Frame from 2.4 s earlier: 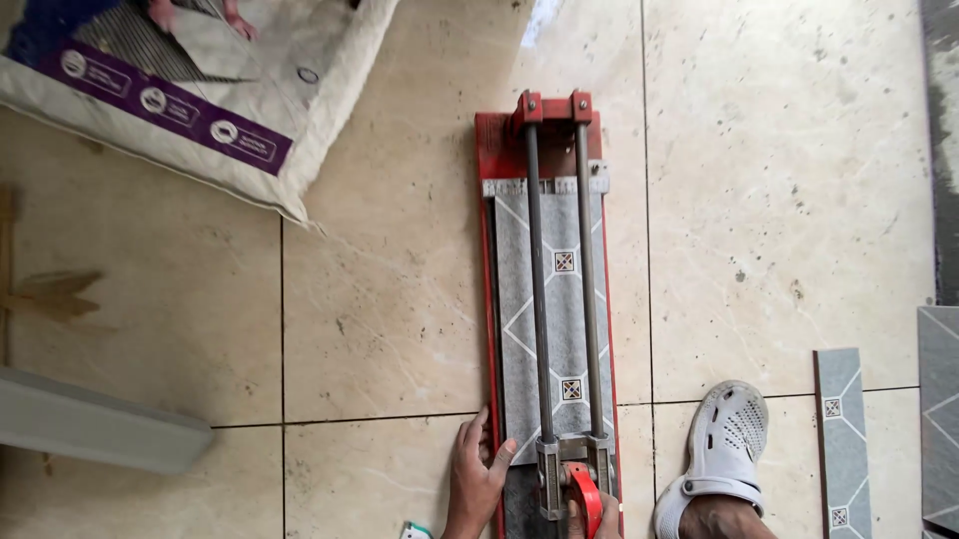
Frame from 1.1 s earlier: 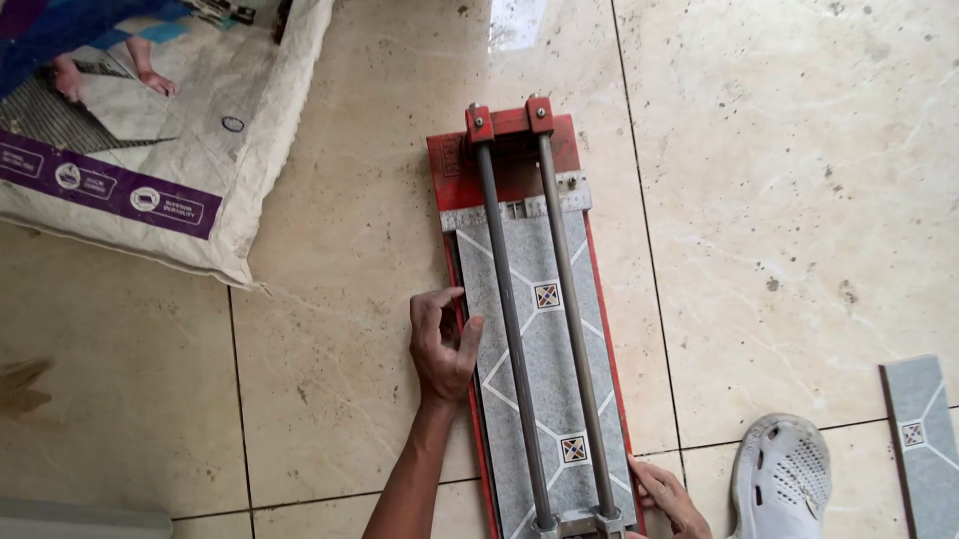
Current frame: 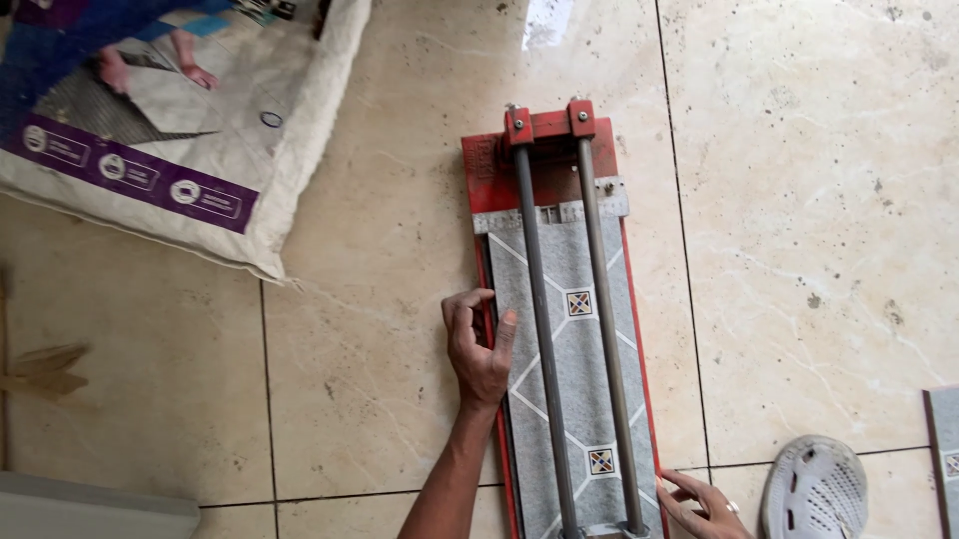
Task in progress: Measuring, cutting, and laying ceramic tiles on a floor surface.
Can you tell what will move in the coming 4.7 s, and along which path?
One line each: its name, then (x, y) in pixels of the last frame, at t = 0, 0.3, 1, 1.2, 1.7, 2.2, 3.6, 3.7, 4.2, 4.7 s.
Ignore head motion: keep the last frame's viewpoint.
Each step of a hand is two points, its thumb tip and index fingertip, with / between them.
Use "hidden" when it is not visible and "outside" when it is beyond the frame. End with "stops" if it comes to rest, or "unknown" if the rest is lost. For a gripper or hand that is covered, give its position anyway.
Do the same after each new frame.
grey patterned ceramic tile: (572, 389) (572, 390) (565, 385) (569, 385) (564, 368) stops
red sliding tile cutter handle: hidden hidden hidden hidden outside outside outside outside outside (565, 332)
left hand: (511, 310)/(489, 292) (508, 311)/(483, 277) (497, 255)/(481, 236) (500, 258)/(483, 237) (501, 263)/(483, 244) outside/(495, 475) outside/(496, 487) outside/(491, 498) outside/(496, 520) outside/(501, 522)
right hand: (667, 521)/(647, 493) (686, 464)/(685, 417) (598, 254)/(620, 223) (601, 256)/(619, 227) (605, 261)/(621, 231) outside/(646, 474) outside/(651, 486) outside outside (573, 334)/(601, 330)

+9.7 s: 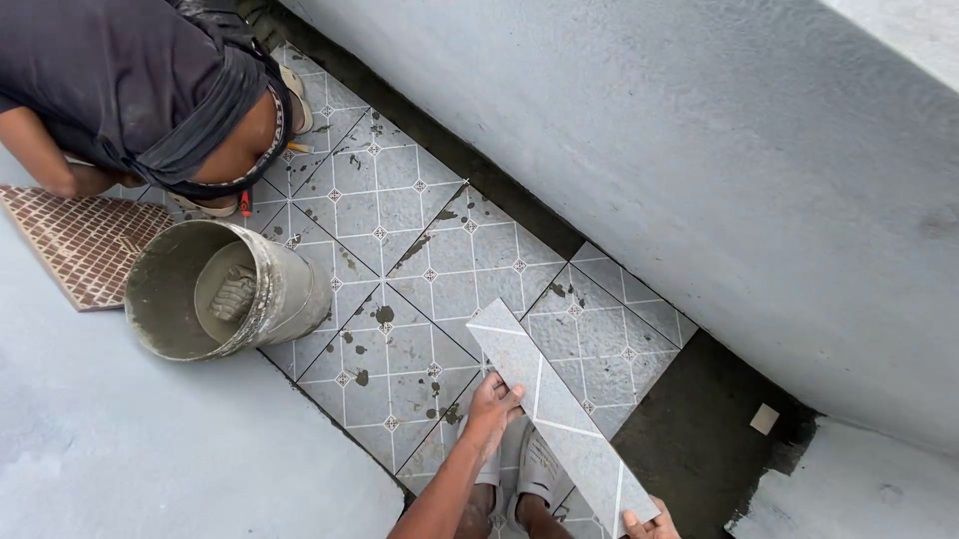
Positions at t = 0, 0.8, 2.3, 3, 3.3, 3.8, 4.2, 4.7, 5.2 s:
narrow grey tile strip with white lines: (562, 419) (537, 216) stops
left hand: (522, 388)/(521, 377) (516, 209)/(512, 210) (524, 221)/(513, 217) (546, 242)/(559, 226) (545, 244)/(557, 228) (537, 234)/(546, 224) (535, 234)/(541, 218) stops
right hand: (631, 505)/(637, 494) (582, 245)/(579, 245) (579, 241)/(579, 252) (577, 243)/(580, 248) (577, 242)/(579, 247) (570, 246)/(575, 245) (561, 254)/(573, 246) (587, 252)/(589, 251) (599, 262)/(604, 263)

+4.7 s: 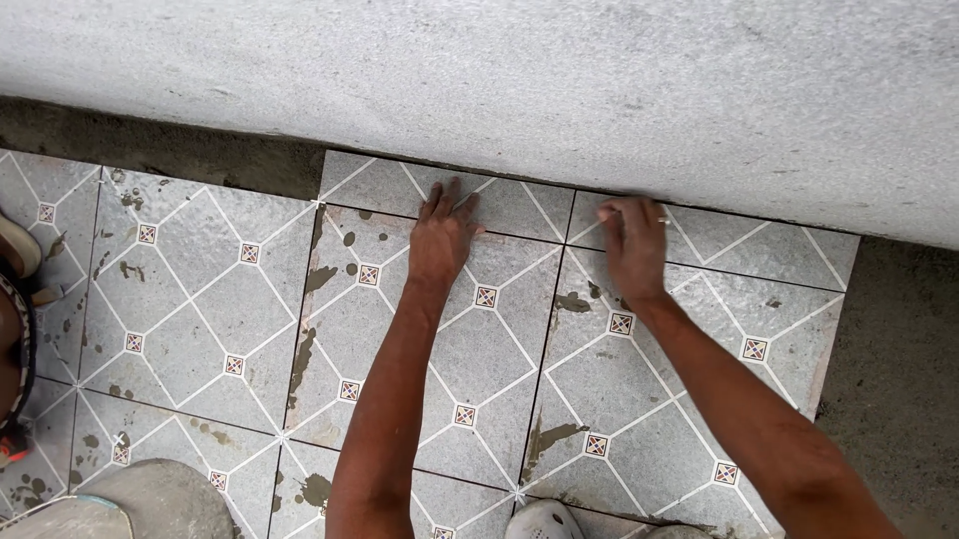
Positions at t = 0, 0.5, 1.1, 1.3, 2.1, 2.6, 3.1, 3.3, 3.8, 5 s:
left hand: (480, 229)/(474, 196) (488, 236)/(471, 201) (408, 212)/(353, 169) (462, 228)/(445, 190) (347, 179)/(322, 172) (343, 166)/(326, 168) (334, 153)/(321, 160) (332, 149)/(328, 160) (344, 147)/(339, 154) (340, 158)/(331, 154)
right hand: (595, 218)/(598, 216) (629, 224)/(640, 221) (626, 225)/(637, 220) (629, 225)/(640, 220) (625, 225)/(636, 221) (608, 238)/(632, 227) (515, 270)/(512, 271) (502, 236)/(485, 240) (494, 237)/(486, 236) (513, 242)/(504, 238)

